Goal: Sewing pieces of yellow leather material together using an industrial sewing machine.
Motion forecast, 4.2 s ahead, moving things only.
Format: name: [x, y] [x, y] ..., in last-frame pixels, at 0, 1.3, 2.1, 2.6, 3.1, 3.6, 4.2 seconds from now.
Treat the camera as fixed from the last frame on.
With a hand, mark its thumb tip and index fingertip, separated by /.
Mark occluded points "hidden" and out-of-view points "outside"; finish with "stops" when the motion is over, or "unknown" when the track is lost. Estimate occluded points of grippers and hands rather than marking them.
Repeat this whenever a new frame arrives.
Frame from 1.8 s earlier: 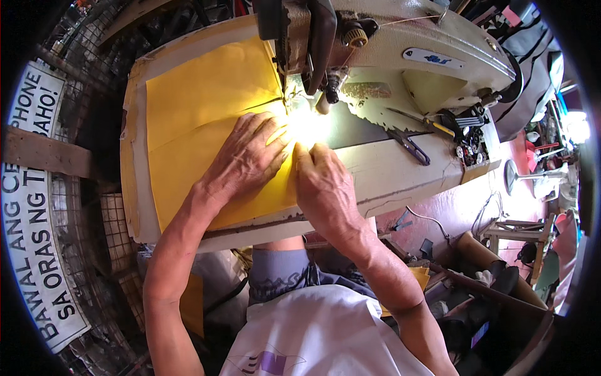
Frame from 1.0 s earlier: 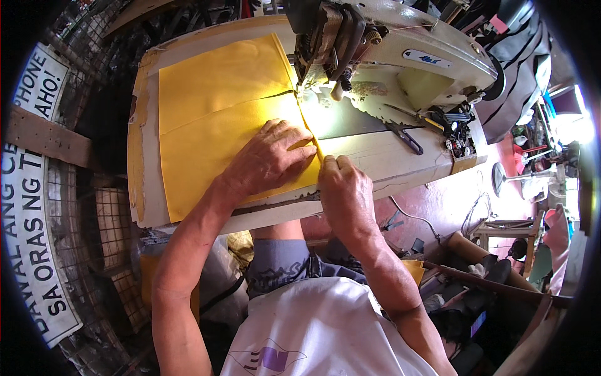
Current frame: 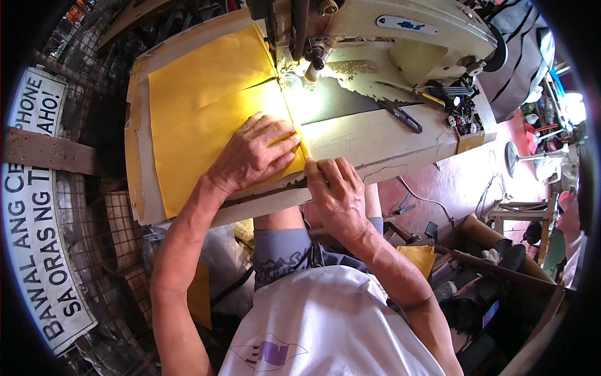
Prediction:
yellow leather piece: [210, 71] [210, 71] [208, 50] [203, 35] [200, 42] [199, 45] [206, 38]
yellow leather piece: [225, 146] [226, 142] [220, 112] [215, 89] [213, 89] stops
dark thread snips: [401, 116] [401, 116] [401, 116] [401, 116] [338, 62] [284, 30] [322, 45]
left hand: [290, 153]/[298, 139] [288, 165]/[299, 148] [275, 131]/[285, 116] [264, 108]/[270, 96] [251, 44]/[260, 31] [258, 34]/[251, 23] [253, 34]/[250, 24]
right hand: [315, 189]/[312, 159] [318, 199]/[312, 168] [303, 163]/[301, 134] [291, 141]/[296, 117] [408, 130]/[404, 112] [299, 32]/[289, 23] [320, 46]/[316, 37]

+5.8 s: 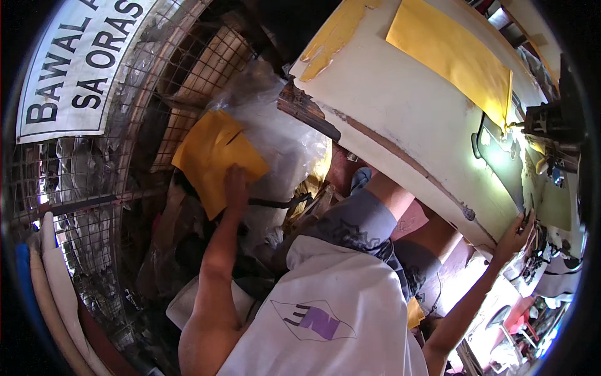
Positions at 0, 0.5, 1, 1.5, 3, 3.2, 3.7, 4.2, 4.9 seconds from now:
yellow leather piece: [230, 174] [228, 170] [236, 166] [254, 104] [463, 190] [467, 187] [456, 185] [434, 159] [438, 163]
left hand: [254, 182]/[245, 167] [250, 175]/[246, 165] [256, 172]/[249, 173] [256, 132]/[258, 121] [479, 141]/[489, 146] [483, 144]/[491, 147] [467, 156]/[485, 144] [476, 147]/[491, 141] [481, 158]/[483, 142]
right hand: [523, 215]/[532, 210] [521, 213]/[527, 209] [519, 213]/[524, 210] [494, 190]/[500, 175] [491, 197]/[497, 175] [489, 199]/[496, 174] [483, 185]/[490, 158] [477, 179]/[488, 158] [472, 218]/[491, 192]

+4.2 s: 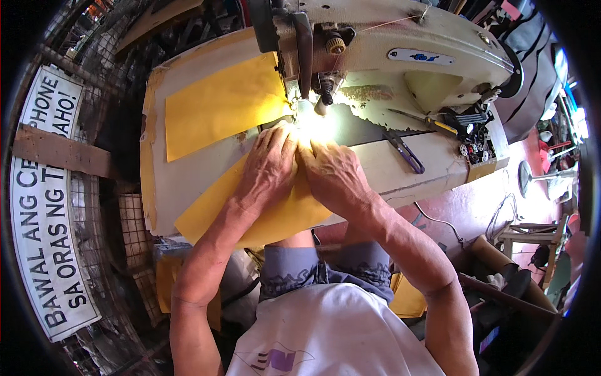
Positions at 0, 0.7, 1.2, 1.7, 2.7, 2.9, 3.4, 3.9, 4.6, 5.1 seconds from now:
yellow leather piece: [258, 202] [263, 202] [266, 198] [266, 198] [276, 194] [272, 196] [304, 187] [302, 192] [291, 192] [240, 183]
left hand: [289, 151]/[295, 132] [308, 149]/[296, 137] [328, 162]/[294, 132] [337, 175]/[295, 131] [292, 135]/[290, 128] [290, 133]/[291, 128] [293, 133]/[292, 127] [289, 139]/[292, 132] [313, 164]/[294, 142] [287, 156]/[297, 133]
right hand: [316, 169]/[306, 146] [342, 200]/[334, 167] [355, 210]/[347, 179] [352, 218]/[344, 187] [335, 174]/[342, 165] [333, 172]/[339, 164] [348, 153]/[352, 143] [352, 162]/[347, 151] [347, 189]/[341, 163] [317, 209]/[318, 183]

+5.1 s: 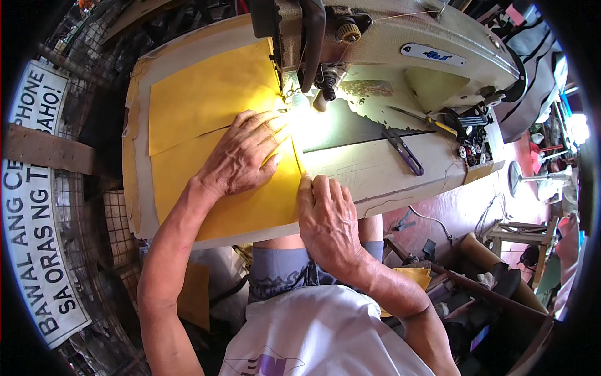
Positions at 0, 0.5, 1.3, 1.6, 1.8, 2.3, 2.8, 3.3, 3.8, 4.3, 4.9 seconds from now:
yellow leather piece: [212, 92] [212, 92] [212, 92] [212, 92] [208, 84] [211, 79] [209, 81] [209, 81] [209, 81] [203, 80] [205, 54]
yellow leather piece: [225, 183] [224, 180] [220, 168] [222, 165] [220, 158] [222, 151] [221, 153] [223, 153] [223, 152] [221, 153] [216, 121]
left hand: [277, 154]/[287, 130] [273, 149]/[284, 128] [274, 141]/[280, 125] [279, 152]/[285, 135] [276, 148]/[281, 129] [283, 159]/[290, 139] [287, 165]/[298, 147] [287, 170]/[298, 156] [288, 173]/[297, 161] [281, 183]/[295, 173] [273, 145]/[285, 131]
right hand: [308, 211]/[310, 184] [306, 206]/[308, 181] [300, 195]/[303, 181] [299, 191]/[303, 177] [296, 184]/[298, 169] [309, 185]/[311, 159] [304, 198]/[309, 173] [312, 203]/[312, 174] [309, 205]/[308, 180] [314, 206]/[308, 182] [304, 168]/[298, 144]

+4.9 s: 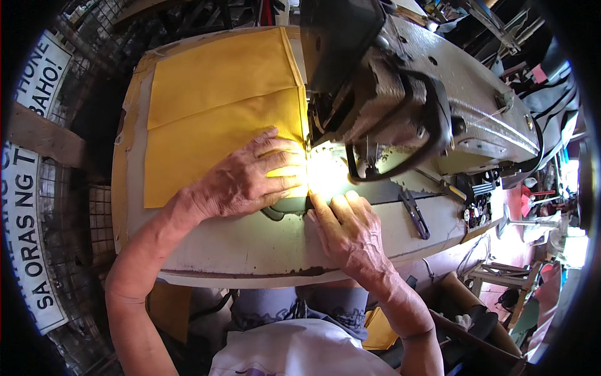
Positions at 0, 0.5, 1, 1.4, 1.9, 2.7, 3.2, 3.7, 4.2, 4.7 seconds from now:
yellow leather piece: [225, 70] [221, 58] [209, 62] [220, 63] [212, 64] [81, 293] [131, 298] [128, 308] stops
yellow leather piece: [225, 149] [227, 125] [220, 128] stops
dark thread snips: [414, 213] [385, 152] [350, 96] [323, 61] [323, 68] [435, 183] [442, 176] [440, 179] stops
left hand: [287, 191]/[303, 178] [281, 159]/[297, 149] [282, 71]/[280, 46] [289, 65]/[287, 50] [283, 66]/[280, 59] [55, 310]/[54, 305] [165, 287]/[157, 284] [188, 304]/[179, 296] [186, 302]/[179, 296] [190, 297]/[187, 297]
right hand: [316, 218]/[314, 194] [392, 215]/[400, 198] [400, 159]/[398, 143] [332, 69]/[322, 58] [329, 76]/[327, 67] [428, 177]/[434, 165] [432, 168]/[440, 157] [430, 171]/[445, 160] stops

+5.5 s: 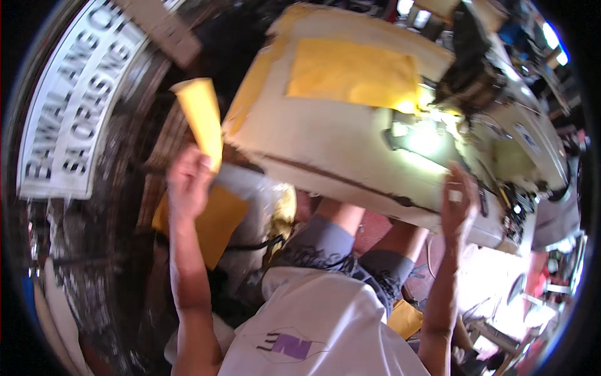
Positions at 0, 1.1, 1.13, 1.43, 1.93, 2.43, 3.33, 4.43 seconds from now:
yellow leather piece: [202, 120] [408, 172] [409, 171] [417, 167] [421, 160] [430, 163] [402, 170] [403, 171]
left hand: [209, 161]/[212, 159] [407, 132]/[410, 127] [407, 131]/[411, 126] [399, 129]/[408, 127] [400, 130]/[408, 127] [401, 136]/[406, 129] [408, 123]/[408, 119] [403, 124]/[407, 119]
right hand: [454, 182]/[459, 169] [431, 163]/[433, 154] [431, 162]/[433, 154] [430, 173]/[430, 158] [428, 180]/[430, 157] [424, 175]/[427, 166] [429, 155]/[436, 156] [431, 161]/[433, 154]

